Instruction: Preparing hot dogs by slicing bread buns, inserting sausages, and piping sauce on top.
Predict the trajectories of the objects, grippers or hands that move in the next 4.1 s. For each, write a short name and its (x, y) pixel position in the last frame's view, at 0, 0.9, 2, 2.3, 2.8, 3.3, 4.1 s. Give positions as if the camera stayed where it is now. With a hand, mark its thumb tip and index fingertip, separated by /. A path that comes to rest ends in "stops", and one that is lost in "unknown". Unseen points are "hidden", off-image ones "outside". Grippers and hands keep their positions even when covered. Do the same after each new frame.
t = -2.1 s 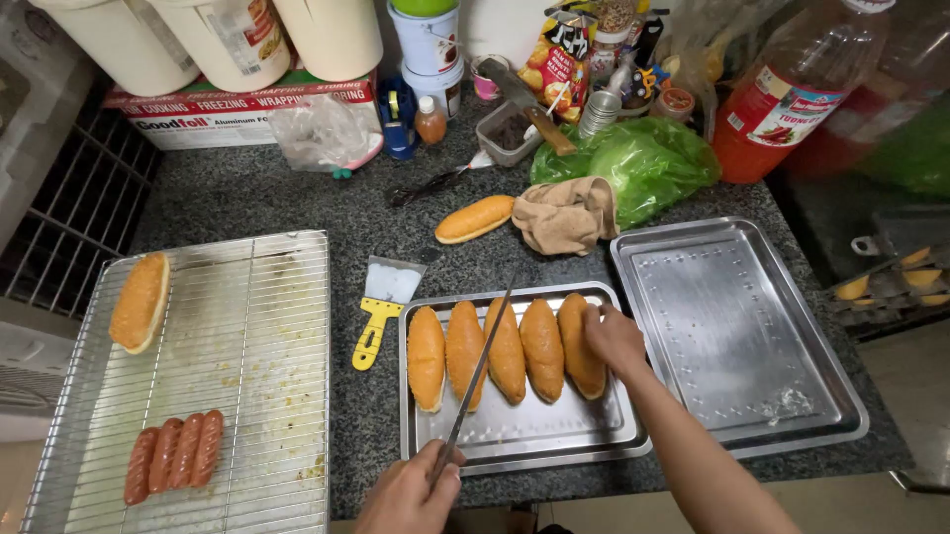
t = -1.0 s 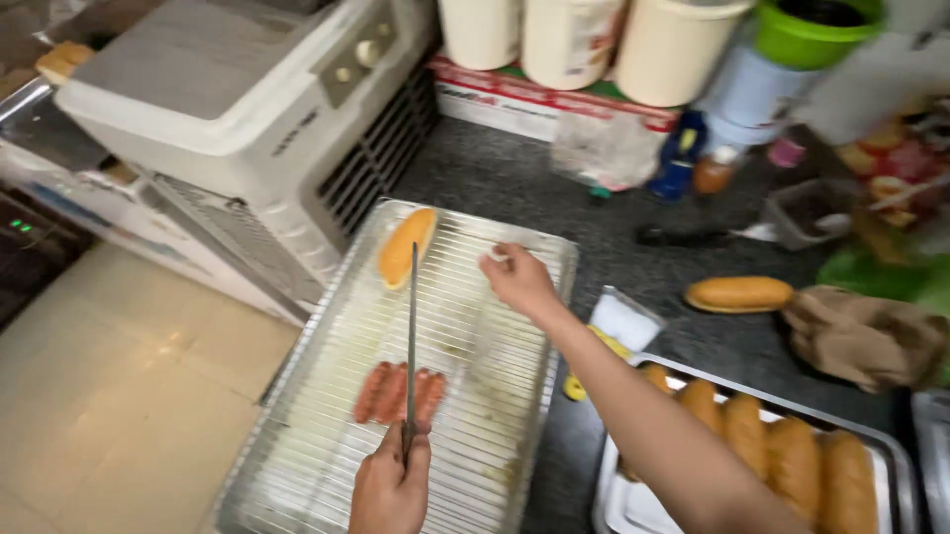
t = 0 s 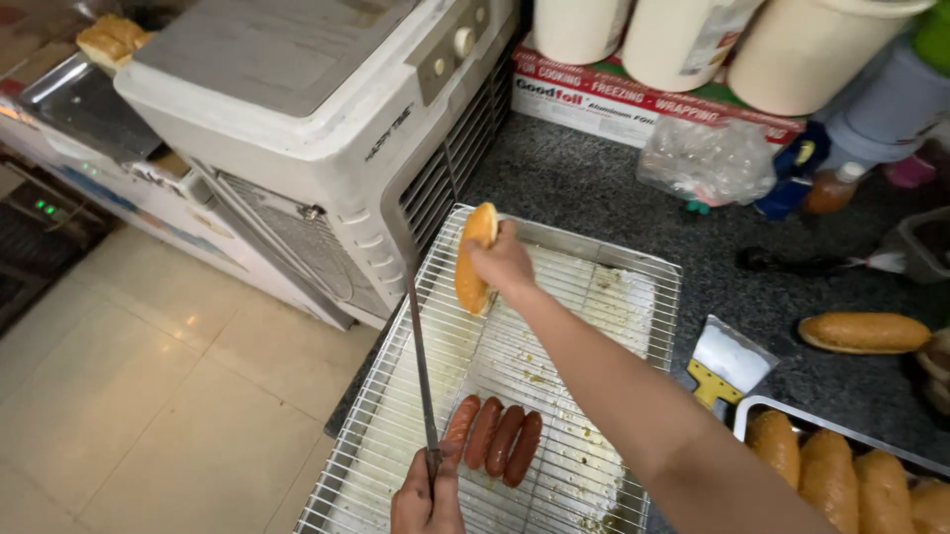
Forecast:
long bread knife: (422, 374) (947, 451) outside outside outside outside outside
hot dog bun with pale sides: (475, 258) outside outside outside outside outside outside
left hand: (447, 456)/(463, 456) outside outside outside outside outside outside
right hand: (466, 242)/(488, 234) (940, 420)/(878, 412) outside/(949, 438) outside/(942, 434) outside/(946, 440) outside outside

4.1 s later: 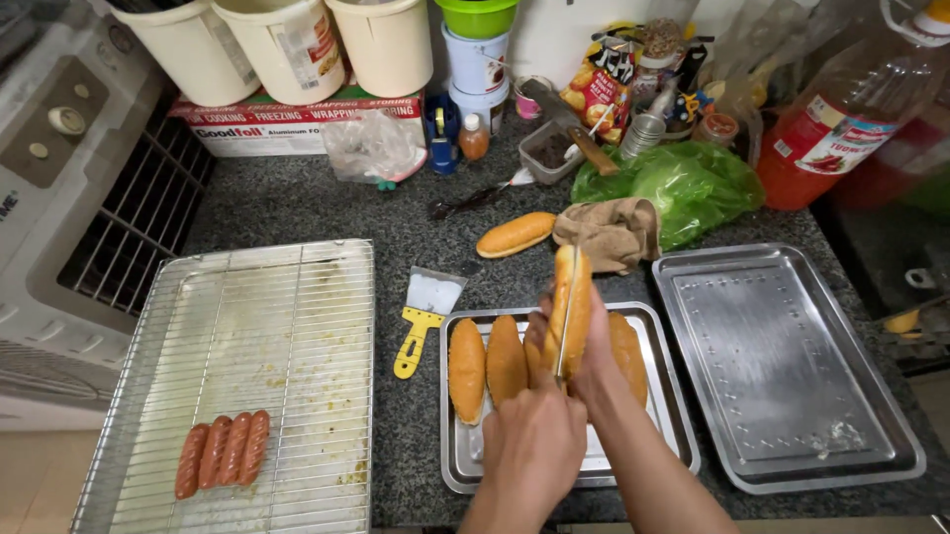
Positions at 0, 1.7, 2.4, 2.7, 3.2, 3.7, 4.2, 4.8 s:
long bread knife: (566, 317) hidden (526, 421) (531, 420) (506, 399) (425, 369) (408, 355) (451, 359)
hot dog bun with pale sides: (568, 309) (664, 318) (664, 365) (651, 367) (653, 359) stops
long golden hot dog bun: (517, 234) (517, 234) (517, 234) (517, 234) (517, 234) (513, 242) (509, 259) (562, 452)
right hand: (579, 274)/(556, 290) (673, 274)/(662, 303) (649, 363)/(676, 350) (647, 373)/(665, 351) (640, 316)/(661, 304) (536, 244)/(512, 218) (532, 279)/(527, 243) (588, 483)/(571, 431)

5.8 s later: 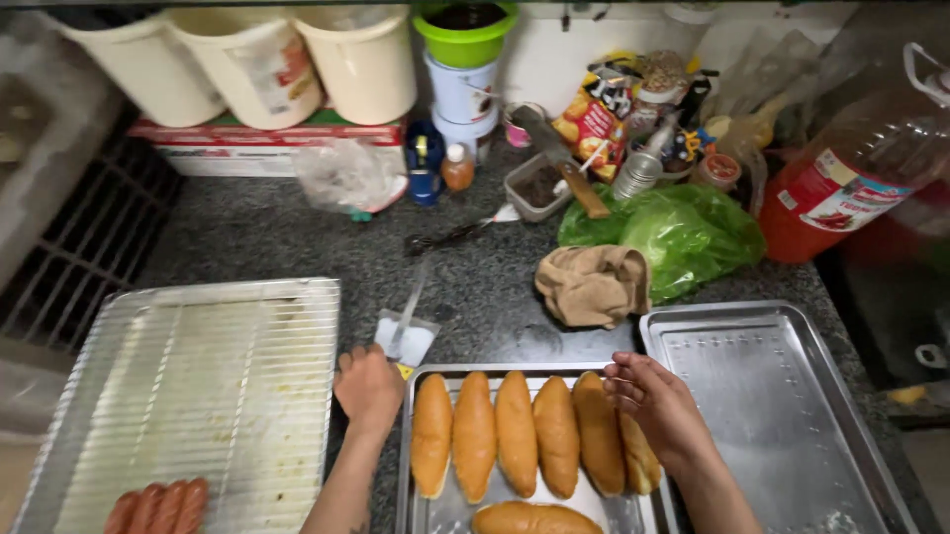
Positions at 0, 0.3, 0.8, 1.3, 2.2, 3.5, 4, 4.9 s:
long bread knife: (410, 311) (400, 342) (400, 342) (400, 342) (400, 342) (400, 342) (400, 342) hidden
hot dog bun with pale sides: (640, 452) (640, 452) (640, 452) (640, 452) (640, 452) (640, 452) (661, 436) hidden
long golden hot dog bun: (537, 521) (537, 521) (537, 521) (537, 521) (537, 521) (537, 521) (553, 514) outside
golden hot dog bun: (598, 432) (598, 432) (598, 432) (598, 432) (598, 432) (598, 432) (610, 411) hidden
tan cloth: (592, 285) (599, 284) (566, 289) (660, 482) (594, 402) (493, 272) (493, 272) hidden
left hand: (384, 365)/(377, 360) (554, 319)/(564, 291) (546, 306)/(536, 289) (661, 533)/(669, 434) (570, 413)/(576, 398) (411, 494)/(389, 470) (400, 499)/(384, 482) unknown
right hand: (631, 359)/(615, 358) (665, 360)/(644, 360) (693, 366)/(666, 362) (632, 412)/(559, 378) (657, 456)/(591, 440) (683, 474)/(673, 475) (721, 437)/(687, 425) outside

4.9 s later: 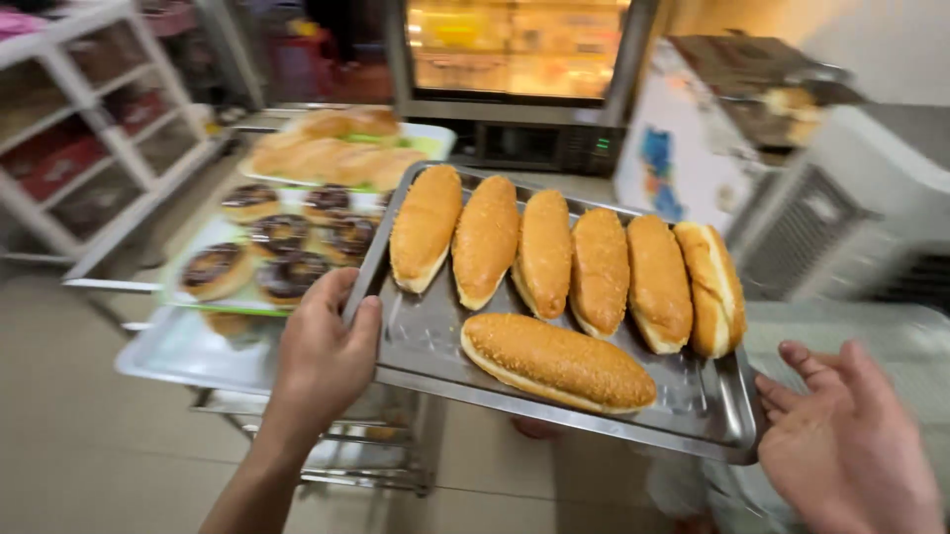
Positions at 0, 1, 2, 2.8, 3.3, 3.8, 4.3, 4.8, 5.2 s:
hot dog bun with pale sides: (711, 288) (69, 138) (48, 152) (45, 150) (53, 159) (34, 154) outside (157, 356) outside
long golden hot dog bun: (558, 363) (8, 281) (144, 234) (142, 230) (117, 246) (36, 249) outside (16, 521) (78, 498)
golden hot dog bun: (659, 283) (58, 168) (111, 184) (109, 181) (107, 191) (76, 181) (55, 202) (219, 354) (204, 408)
small steel tray: (561, 311) outside (63, 246) (60, 243) (37, 254) outside outside (5, 451) (48, 452)
green-rimmed tray of chocolate donuts: (282, 245) (282, 245) (282, 245) (330, 254) (298, 251) (285, 249) stops
white floral tray of sesame pastries: (208, 349) (208, 349) (208, 349) (208, 349) (208, 349) (208, 349) (219, 328) outside outside
left hand: (372, 301)/(364, 280) outside (113, 332)/(61, 334) (119, 327)/(60, 332) (73, 345)/(11, 333) outside outside outside outside/(22, 433)
right hand: (838, 343)/(784, 351) (233, 102)/(221, 129) (474, 267)/(469, 279) (491, 279)/(478, 283) (479, 265)/(454, 283) (576, 333)/(577, 329) (334, 375)/(330, 375) outside outside

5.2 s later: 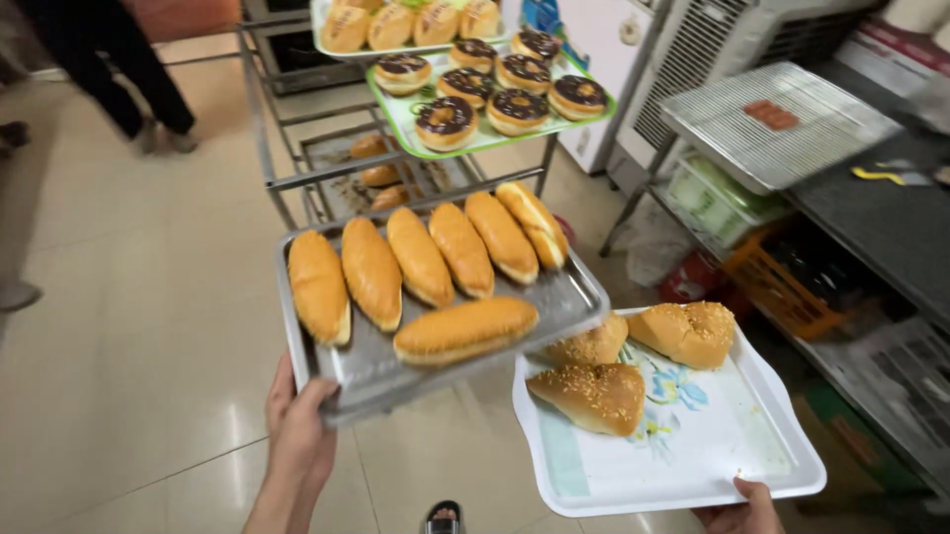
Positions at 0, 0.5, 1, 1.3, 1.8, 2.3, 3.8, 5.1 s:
long bread knife: (905, 169) (905, 169) (905, 169) (905, 169) (905, 169) (905, 169) (864, 198) (912, 155)
hot dog bun with pale sides: (533, 224) (515, 159) hidden hidden hidden hidden hidden hidden
long golden hot dog bun: (465, 329) (458, 223) (445, 196) (445, 189) (445, 189) hidden hidden hidden
golden hot dog bun: (502, 236) (487, 168) hidden hidden hidden hidden hidden hidden
small steel tray: (438, 297) (432, 214) (412, 183) (411, 176) (411, 176) hidden hidden hidden
yellow-handled scraper: (897, 177) (897, 177) (897, 177) (897, 177) (897, 177) (897, 177) (833, 197) (884, 161)
white floral tray of sesame pastries: (665, 408) (574, 389) (464, 298) (447, 262) (443, 252) hidden hidden hidden
left hand: (334, 386)/(323, 344) (366, 265)/(328, 250) (350, 215)/(315, 221) (342, 300)/(315, 271) (478, 317)/(479, 289) (814, 252)/(826, 239) (825, 224)/(829, 198) (884, 189)/(884, 164)
right hand: (734, 482)/(740, 456) (654, 449)/(650, 422) (537, 327)/(529, 330) (509, 290)/(500, 288) (532, 274)/(532, 281) (907, 309)/(875, 304) (937, 224)/(941, 236) outside

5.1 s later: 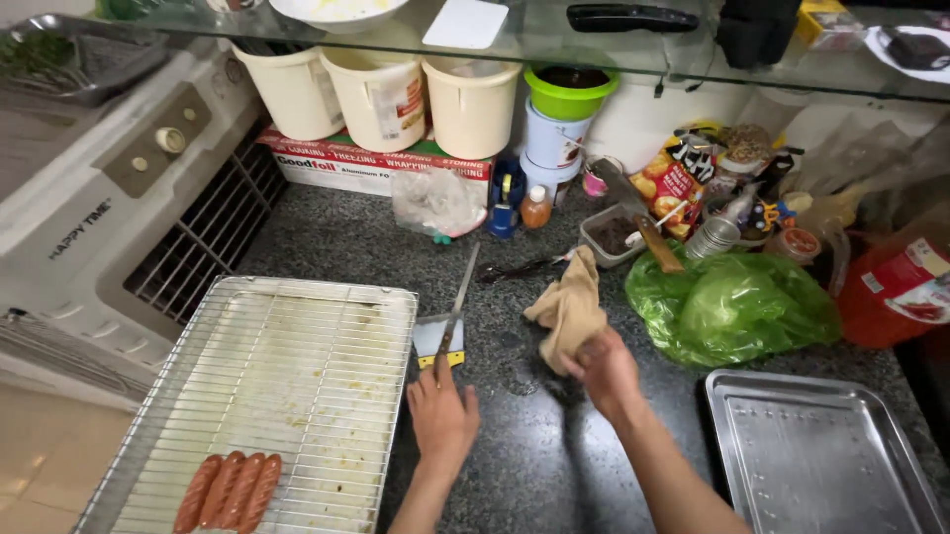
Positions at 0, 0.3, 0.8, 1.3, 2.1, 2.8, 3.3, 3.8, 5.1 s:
red sausage: (197, 492) (197, 492) (197, 492) (197, 492) (180, 487) (204, 478) (222, 460) (213, 460) outside
red sausage: (221, 488) (221, 488) (221, 488) (221, 488) (209, 479) (228, 474) (246, 460) (236, 458) outside
red sausage: (242, 490) (242, 490) (242, 490) (242, 490) (230, 481) (245, 477) (275, 461) (280, 466) outside
red sausage: (261, 492) (261, 492) (261, 492) (261, 492) (270, 482) (276, 506) (280, 515) stops
left hand: (470, 388)/(442, 353) (549, 394)/(555, 354) (519, 398)/(508, 365) outside (273, 502)/(255, 495) (269, 524)/(251, 502) (264, 470)/(243, 471) (265, 470)/(249, 472) outside
right hand: (594, 331)/(592, 328) (614, 333)/(575, 317) (641, 382)/(598, 363) (438, 446)/(428, 444) (305, 468)/(315, 472) (344, 439)/(346, 445) (280, 433)/(284, 434) (274, 433)/(281, 437) outside

